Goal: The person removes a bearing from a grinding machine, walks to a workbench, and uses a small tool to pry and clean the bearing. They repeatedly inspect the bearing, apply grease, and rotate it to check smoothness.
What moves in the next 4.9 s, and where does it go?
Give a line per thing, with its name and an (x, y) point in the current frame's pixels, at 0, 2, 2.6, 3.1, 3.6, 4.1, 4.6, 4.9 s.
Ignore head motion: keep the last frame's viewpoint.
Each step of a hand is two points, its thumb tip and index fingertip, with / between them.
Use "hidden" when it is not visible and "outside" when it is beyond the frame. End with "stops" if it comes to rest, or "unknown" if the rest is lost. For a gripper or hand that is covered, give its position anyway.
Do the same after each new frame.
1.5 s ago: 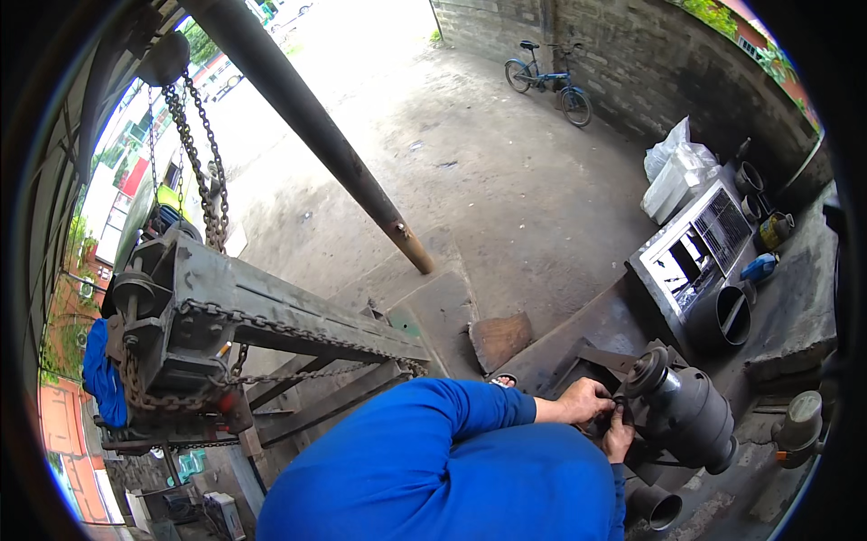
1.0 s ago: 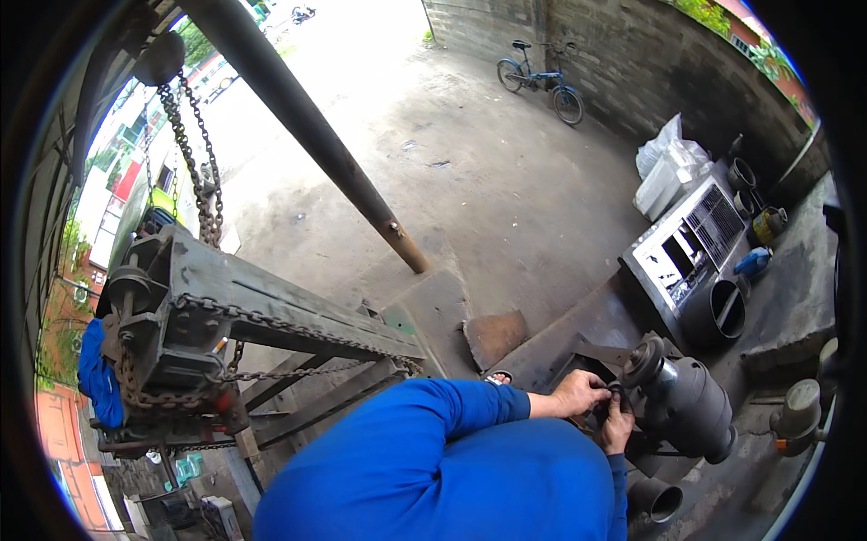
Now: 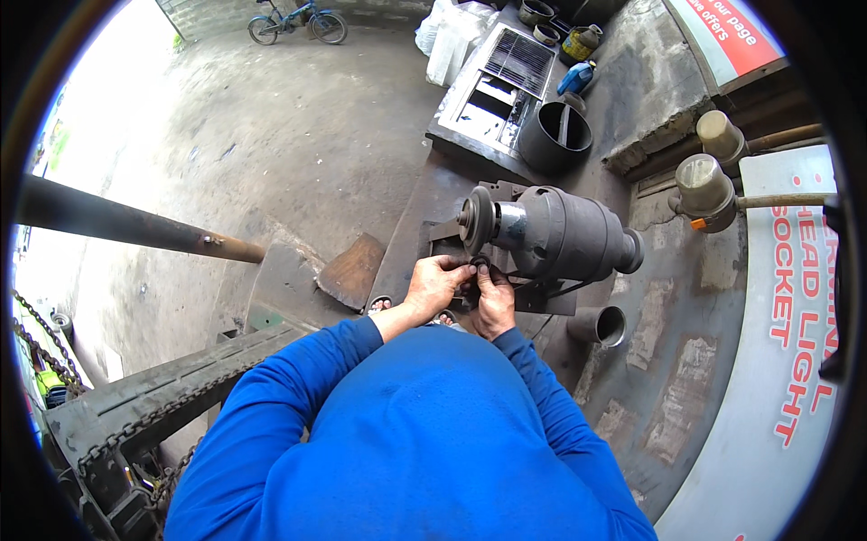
small round metal bearing: (478, 264) hidden hidden hidden outside outside outside outside
left hand: (473, 269)/(471, 269) (400, 508)/(402, 510) (435, 531)/(433, 531) (450, 531)/(448, 527) outside outside outside outside
right hand: (482, 266)/(470, 265) (531, 242)/(529, 253) (373, 432)/(375, 426) (294, 500)/(292, 495) outside outside outside outside

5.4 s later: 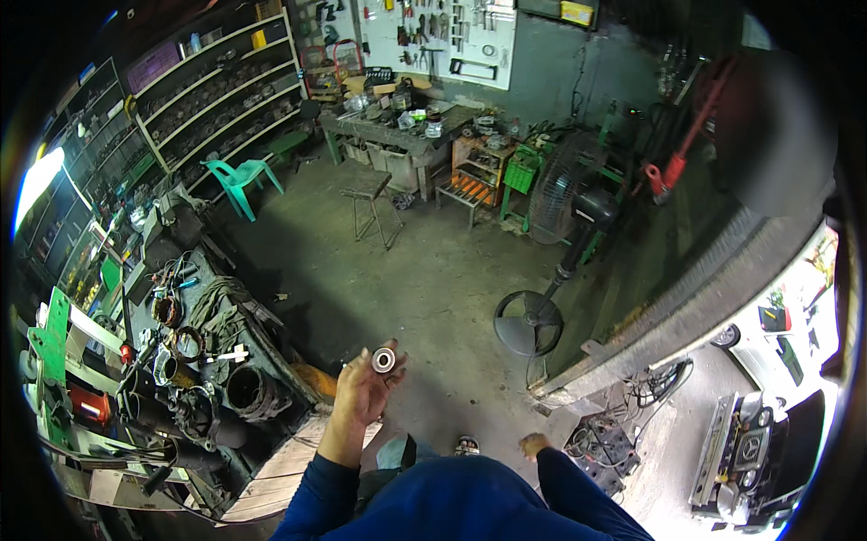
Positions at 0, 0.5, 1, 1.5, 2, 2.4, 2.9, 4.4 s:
small round metal bearing: (383, 360) (374, 216) (387, 127) (377, 97) (385, 82) (385, 78) (374, 82) (294, 109)
left hand: (360, 350)/(386, 346) (361, 212)/(375, 217) (375, 133)/(387, 127) (365, 96)/(378, 94) (374, 82)/(385, 81) (378, 77)/(383, 78) (365, 79)/(374, 83) (293, 108)/(294, 111)
right hand: (524, 453)/(522, 451) (513, 393)/(516, 392) (486, 296)/(485, 296) (461, 188)/(465, 192) (477, 211)/(479, 215) (459, 164)/(462, 166) (460, 179)/(459, 184) (367, 155)/(371, 157)

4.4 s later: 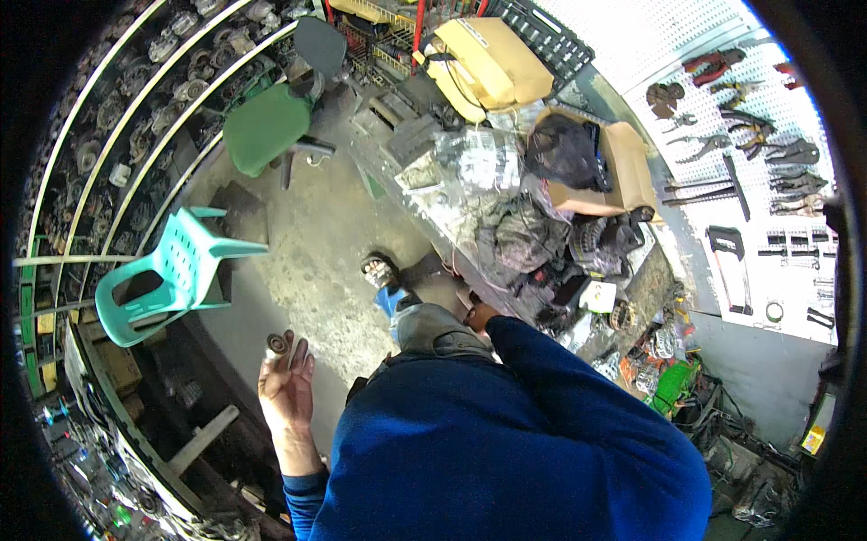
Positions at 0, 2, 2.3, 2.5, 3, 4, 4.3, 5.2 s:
small round metal bearing: (276, 344) (211, 275) (201, 355) (191, 416) (211, 483) (188, 540) (191, 537) (179, 534)
left hand: (276, 368)/(278, 343) (199, 287)/(214, 275) (195, 362)/(203, 350) (189, 419)/(192, 411) (212, 487)/(212, 481) outside/(191, 540) outside/(196, 540) (181, 540)/(180, 533)
right hand: (463, 322)/(468, 319) (409, 241)/(415, 239) (371, 210)/(375, 211) (321, 217)/(326, 219) (236, 324)/(239, 312) (94, 499)/(92, 496) (106, 507)/(105, 504) (157, 509)/(160, 510)

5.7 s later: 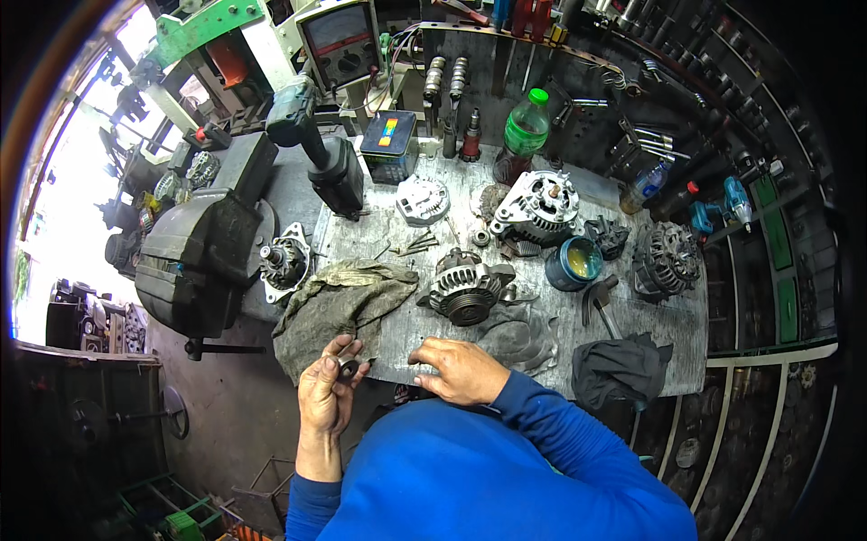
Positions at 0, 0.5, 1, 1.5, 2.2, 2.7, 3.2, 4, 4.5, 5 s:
small round metal bearing: (347, 369) (366, 352) (377, 350) (378, 349) (363, 364) (362, 363) (387, 363) (374, 368) (327, 401) (222, 462)
left hand: (329, 358)/(349, 352) (350, 356)/(365, 354) (364, 349)/(375, 349) (366, 346)/(379, 343) (355, 342)/(372, 333) (354, 344)/(364, 351) (387, 361)/(393, 359) (372, 364)/(380, 364) (328, 410)/(331, 395) (219, 463)/(226, 461)
right hand: (418, 381)/(416, 360) (419, 385)/(418, 364) (423, 386)/(425, 365) (423, 388)/(425, 366) (423, 392)/(427, 370) (423, 392)/(429, 372) (423, 394)/(428, 373) (419, 392)/(419, 373) (374, 413)/(370, 396) (266, 464)/(265, 446)

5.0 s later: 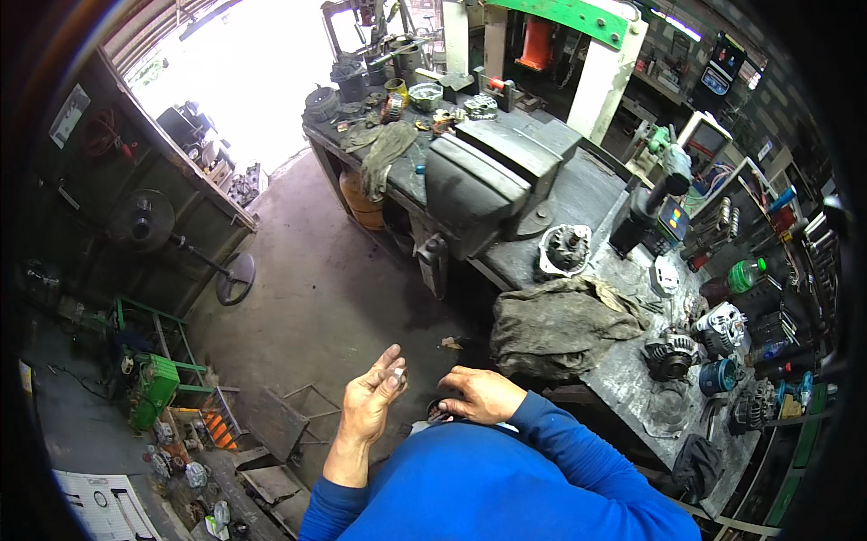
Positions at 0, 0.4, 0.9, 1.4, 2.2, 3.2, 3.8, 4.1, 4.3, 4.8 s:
small round metal bearing: (397, 377) (333, 333) (271, 247) (278, 162) (318, 132) (331, 116) (352, 111) (363, 113) stops
pointed probe tool with orange and dark handle: hidden hidden (447, 180) (447, 180) (447, 180) (447, 180) (462, 164) (470, 156) (474, 150) (374, 154)
left hand: (394, 376)/(401, 379) (329, 336)/(337, 331) (270, 242)/(276, 239) (275, 162)/(282, 165) (316, 128)/(325, 132) (327, 111)/(337, 117) (351, 104)/(359, 111) (359, 106)/(366, 114) (363, 107)/(368, 118) (372, 108)/(368, 115)
right hand: (445, 406)/(446, 388) (384, 367)/(388, 354) (311, 263)/(317, 260) (313, 198)/(323, 198) (337, 159)/(346, 161) (336, 151)/(347, 153) (442, 162)/(453, 158) (474, 164)/(482, 163) (466, 145)/(474, 147) (381, 132)/(381, 141)

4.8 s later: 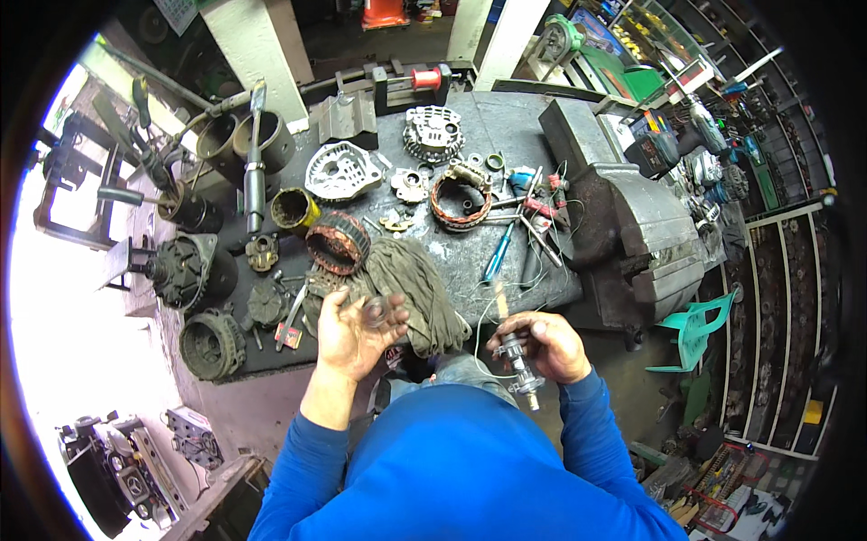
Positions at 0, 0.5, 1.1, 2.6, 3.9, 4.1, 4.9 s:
small round metal bearing: (375, 311) (413, 291) (415, 299) (419, 309) (442, 333) (498, 373) (617, 478)
pointed probe tool with orange and dark handle: (512, 346) (507, 281) (488, 283) (530, 268) hidden hidden hidden
red-handled test probe with green wire: (539, 208) (539, 208) (539, 208) (540, 208) (618, 451) (593, 483) outside
left hand: (341, 285)/(374, 307) (390, 276)/(412, 277) (383, 285)/(413, 282) (406, 300)/(417, 286) (451, 322)/(460, 311) (504, 376)/(514, 358) (630, 476)/(633, 468)
right hand: (530, 328)/(502, 326) (509, 303)/(506, 263) (499, 294)/(483, 274) (540, 242)/(551, 214) (591, 448)/(598, 445) (569, 481)/(572, 478) (571, 540)/outside

